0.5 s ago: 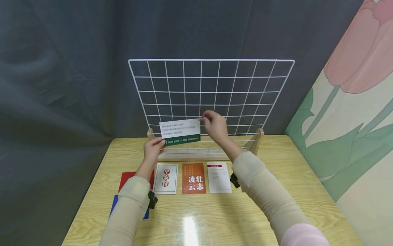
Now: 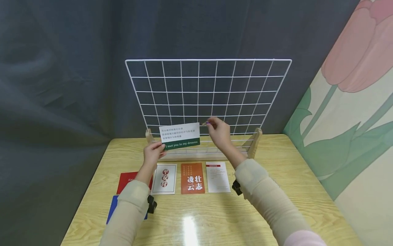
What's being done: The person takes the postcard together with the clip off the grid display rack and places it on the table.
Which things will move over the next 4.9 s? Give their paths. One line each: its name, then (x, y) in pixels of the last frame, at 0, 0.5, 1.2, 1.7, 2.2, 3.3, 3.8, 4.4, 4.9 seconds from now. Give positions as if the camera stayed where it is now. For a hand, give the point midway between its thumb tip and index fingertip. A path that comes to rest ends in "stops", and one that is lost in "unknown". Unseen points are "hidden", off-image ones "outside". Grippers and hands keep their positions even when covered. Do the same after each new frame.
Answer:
white and green postcard: (180, 136) (180, 140) (180, 147) (182, 155) (184, 160) (186, 172) (187, 178) (189, 187) (190, 192)
small wooden clip with purple decoration: (206, 124) (210, 128) (211, 140) (212, 148) (214, 156) (228, 172) (236, 178) (246, 187) (255, 193)
left hand: (168, 144) (170, 148) (169, 156) (171, 163) (173, 169) (175, 180) (177, 186) (177, 195) (178, 200)
right hand: (212, 122) (216, 128) (216, 140) (217, 148) (219, 156) (233, 173) (240, 179) (251, 188) (261, 193)

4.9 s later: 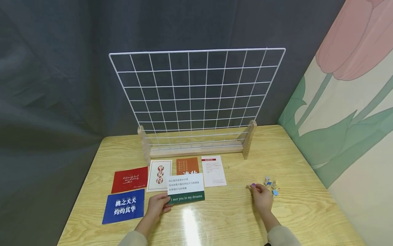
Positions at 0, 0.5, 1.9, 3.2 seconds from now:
white and green postcard: (186, 189) (186, 196) (183, 204) (181, 205)
small wooden clip with purple decoration: (252, 186) (261, 189) stops
left hand: (174, 197) (174, 205) (171, 213) (166, 214)
right hand: (257, 186) (267, 189) (270, 191) (273, 192)

